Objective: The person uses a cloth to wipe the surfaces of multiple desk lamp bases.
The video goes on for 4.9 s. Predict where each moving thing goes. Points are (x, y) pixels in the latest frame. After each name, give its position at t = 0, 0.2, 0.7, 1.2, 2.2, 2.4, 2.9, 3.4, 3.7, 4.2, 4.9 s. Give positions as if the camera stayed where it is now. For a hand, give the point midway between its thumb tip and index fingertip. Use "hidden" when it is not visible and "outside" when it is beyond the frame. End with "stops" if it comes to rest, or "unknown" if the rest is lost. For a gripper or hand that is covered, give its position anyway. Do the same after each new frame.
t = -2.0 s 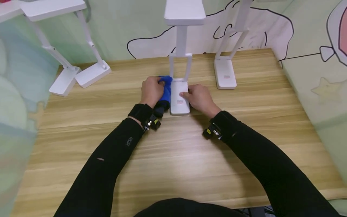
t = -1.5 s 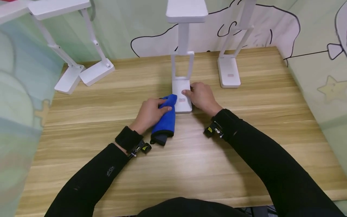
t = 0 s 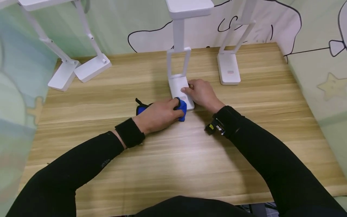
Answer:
blue cleaning cloth: (181, 108) (183, 108) (179, 108) (167, 96) (159, 107) (160, 107) (160, 107) (160, 106) (161, 106) (146, 103) (166, 95)
tall white folding desk lamp: (179, 49) (179, 49) (180, 49) (182, 49) (183, 48) (186, 46) (199, 36) (208, 28) stops
left hand: (183, 115) (185, 113) (180, 112) (171, 100) (164, 110) (164, 110) (163, 109) (163, 108) (165, 106) (146, 85) (166, 83)
right hand: (186, 87) (187, 88) (187, 87) (189, 87) (185, 104) (187, 101) (195, 93) (203, 85) (204, 83) (202, 80) (174, 82)

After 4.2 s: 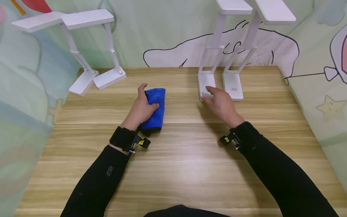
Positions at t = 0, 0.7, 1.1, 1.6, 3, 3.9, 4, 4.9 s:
blue cleaning cloth: (156, 111) (174, 104) (181, 101) (183, 100) (192, 109) (194, 108) (197, 109) (200, 110)
short white folding desk lamp: (113, 52) (113, 52) (113, 52) (113, 52) (113, 51) (130, 65) (138, 69) (174, 87)
left hand: (157, 95) (175, 94) (178, 92) (154, 86) (118, 79) (147, 98) (153, 103) (182, 122)
right hand: (207, 93) (182, 93) (183, 90) (186, 92) (198, 109) (202, 107) (204, 108) (206, 108)

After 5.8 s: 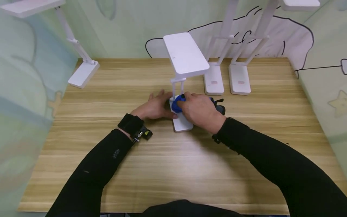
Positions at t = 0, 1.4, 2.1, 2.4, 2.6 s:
blue cleaning cloth: (178, 104) (182, 99) (198, 101) (195, 105) (199, 107)
right hand: (186, 105) (186, 100) (199, 100) (189, 92) (190, 95)

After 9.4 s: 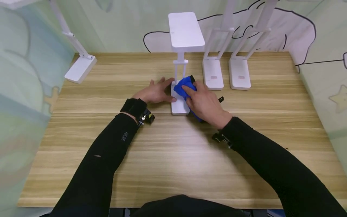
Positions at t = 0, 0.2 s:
blue cleaning cloth: (184, 89) (180, 97)
right hand: (188, 95) (184, 105)

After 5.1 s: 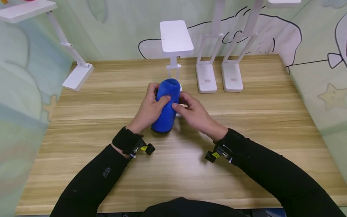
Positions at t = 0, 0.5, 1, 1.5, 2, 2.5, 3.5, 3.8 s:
blue cleaning cloth: (166, 105) (164, 89) (170, 94) (171, 95) (170, 115) (172, 106) (173, 81) (163, 86)
left hand: (172, 92) (162, 86) (170, 94) (173, 94) (172, 111) (173, 103) (175, 77) (172, 80)
right hand: (176, 100) (183, 108) stops

